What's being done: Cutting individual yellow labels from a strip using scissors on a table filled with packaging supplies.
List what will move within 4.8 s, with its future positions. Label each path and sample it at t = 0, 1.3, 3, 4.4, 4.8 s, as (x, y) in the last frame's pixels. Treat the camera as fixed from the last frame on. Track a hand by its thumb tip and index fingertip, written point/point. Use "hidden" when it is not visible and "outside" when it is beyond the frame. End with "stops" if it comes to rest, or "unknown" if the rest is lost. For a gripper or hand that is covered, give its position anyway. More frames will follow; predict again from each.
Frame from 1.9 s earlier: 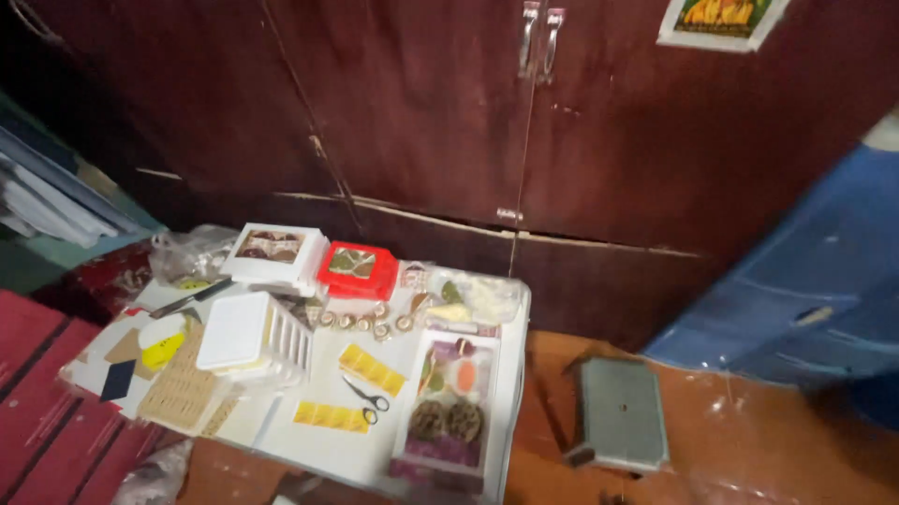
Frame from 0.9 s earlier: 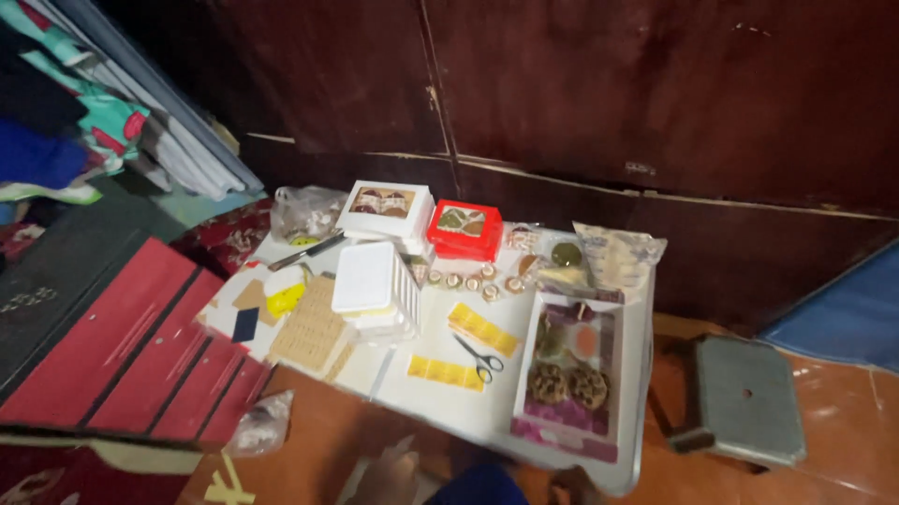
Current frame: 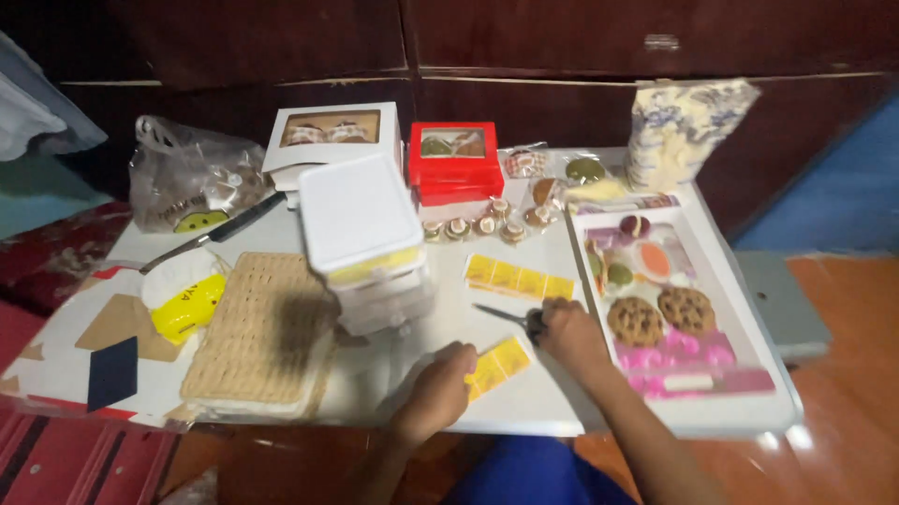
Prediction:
black-handled scissors: (523, 321) (547, 356) (535, 429) outside outside
strip of four yellow labels: (485, 372) (364, 325) (305, 383) (311, 479) (315, 470)
left hand: (458, 381)/(469, 374) (458, 343)/(440, 325) (414, 384)/(409, 364) (452, 452)/(444, 436) (458, 442)/(450, 425)
right hand: (540, 328)/(551, 317) (586, 423)/(554, 392) (548, 445)/(564, 443) outside outside

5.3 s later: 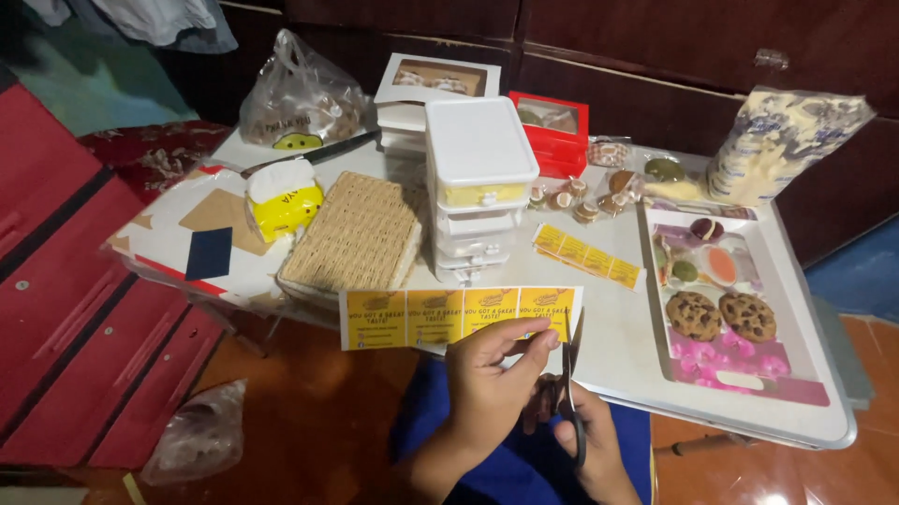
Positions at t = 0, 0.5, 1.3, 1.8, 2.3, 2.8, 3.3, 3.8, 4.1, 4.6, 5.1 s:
black-handled scissors: (566, 379) (571, 401) (569, 396) (597, 375) (607, 393) (614, 414) (606, 409) stops
strip of four yellow labels: (462, 316) (464, 339) (464, 345) (503, 307) (510, 321) (507, 344) stops
left hand: (552, 339)/(548, 327) (560, 359)/(558, 350) (561, 358)/(557, 349) (590, 333)/(590, 322) (601, 349)/(601, 338) (606, 373)/(605, 365) (601, 363)/(598, 355) (600, 363)/(597, 354) (600, 363)/(599, 354) (598, 365)/(589, 341) (595, 365)/(584, 337)
right hand: (562, 428)/(543, 423) (571, 454)/(542, 442) (562, 447)/(544, 441) (602, 418)/(569, 419) (605, 439)/(573, 433) (621, 472)/(579, 455) (601, 458)/(576, 453) (594, 452)/(575, 450) (594, 452)/(574, 449) (590, 450)/(580, 454) (586, 452)/(582, 457)

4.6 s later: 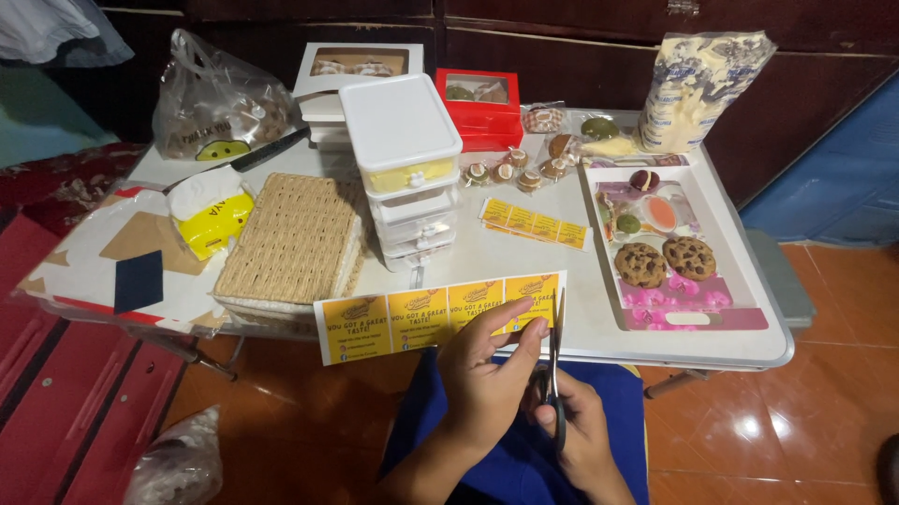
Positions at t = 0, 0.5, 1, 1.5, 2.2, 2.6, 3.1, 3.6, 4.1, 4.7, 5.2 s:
black-handled scissors: (552, 366) (554, 367) (551, 364) (548, 358) (546, 352) (545, 348) (544, 351) (542, 334) (544, 322) (569, 340) (556, 364)
strip of four yellow labels: (445, 316) (443, 318) (441, 314) (451, 305) (455, 301) (457, 299) (455, 299) (448, 294) (427, 288) (425, 279) (461, 255)
left hand: (541, 327)/(529, 305) (537, 327)/(522, 302) (535, 323)/(519, 298) (525, 313)/(520, 293) (528, 309)/(519, 287) (527, 308)/(519, 288) (526, 306)/(518, 285) (517, 301)/(509, 281) (489, 295)/(482, 282) (487, 308)/(472, 298) (481, 316)/(485, 305)
right hand: (543, 411)/(541, 416) (540, 413)/(542, 419) (538, 406)/(534, 415) (537, 388)/(532, 407) (535, 375)/(527, 395) (535, 374)/(527, 395) (533, 370)/(531, 396) (546, 316)/(538, 358) (560, 329)/(543, 377) (579, 360)/(560, 393) (560, 394)/(550, 417)

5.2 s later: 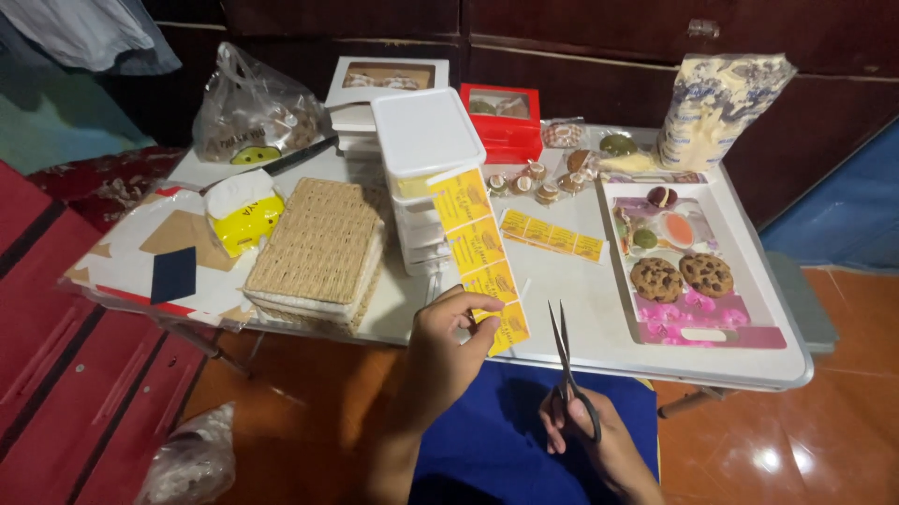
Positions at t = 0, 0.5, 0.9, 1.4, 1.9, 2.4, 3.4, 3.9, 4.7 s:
black-handled scissors: (567, 372) (563, 383) (553, 400) (558, 395) stops
strip of four yellow labels: (478, 261) (482, 239) (507, 249) (520, 255) (519, 256) (517, 257) (521, 252) stops
left hand: (495, 320)/(499, 310) (510, 315)/(508, 293) (533, 331)/(530, 302) (541, 337)/(543, 309) (541, 338)/(542, 310) (543, 338)/(542, 309) (544, 339)/(547, 302) stops
right hand: (571, 400)/(560, 424) (563, 433)/(544, 432) (555, 440)/(538, 441) (564, 441)/(537, 440) (561, 437)/(541, 446) (558, 438)/(544, 445) stops

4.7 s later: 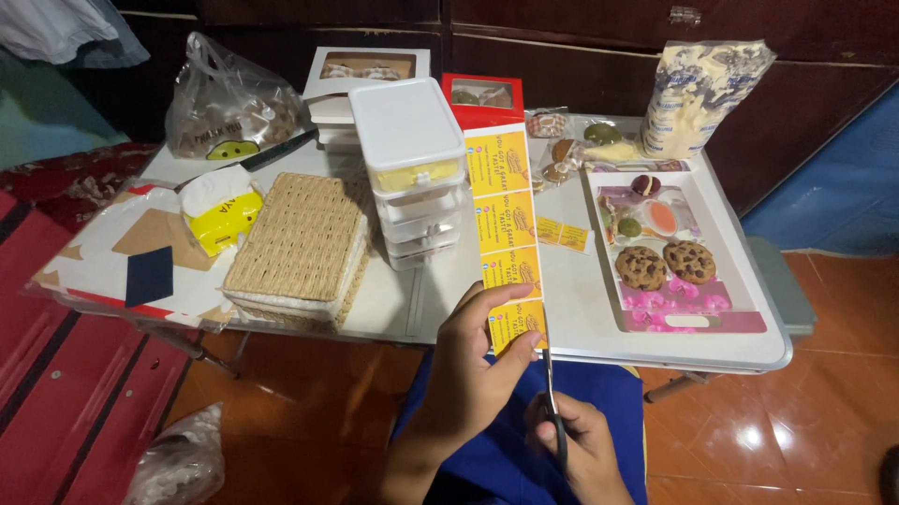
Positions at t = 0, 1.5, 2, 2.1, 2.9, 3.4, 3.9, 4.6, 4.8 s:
black-handled scissors: (551, 387) (565, 385) (565, 384) (565, 384) (565, 386) (568, 383) (560, 382) stops
strip of four yellow labels: (507, 244) (531, 277) (530, 277) (530, 277) (540, 299) (530, 308) (534, 317) stops
left hand: (535, 333)/(534, 293) (543, 353)/(543, 306) (543, 352)/(542, 304) (542, 352)/(543, 304) (536, 346)/(539, 307) (530, 343)/(536, 311) (532, 349)/(538, 317) (527, 340)/(535, 316) (526, 341)/(537, 313)
right hand: (541, 427)/(532, 433) (555, 427)/(542, 440) (552, 426)/(541, 440) (553, 426)/(542, 441) (568, 436)/(544, 441) (562, 431)/(539, 436) (551, 419)/(531, 418) (542, 418)/(529, 411) (543, 419)/(525, 402)

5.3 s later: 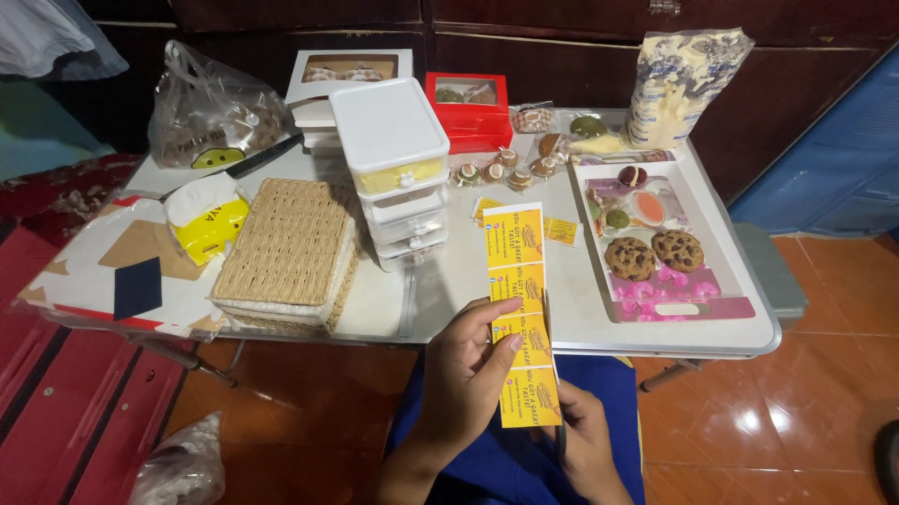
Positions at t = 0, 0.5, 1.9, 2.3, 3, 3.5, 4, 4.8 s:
strip of four yellow labels: (521, 316) (521, 315) (524, 350) (525, 349) (525, 353) (525, 379) stops
right hand: (541, 417)/(522, 405) (540, 413)/(525, 407) (539, 400)/(524, 399) (539, 399)/(526, 398) (539, 401)/(523, 395) (546, 412)/(527, 400) (533, 387)/(522, 389) (529, 392)/(519, 389)

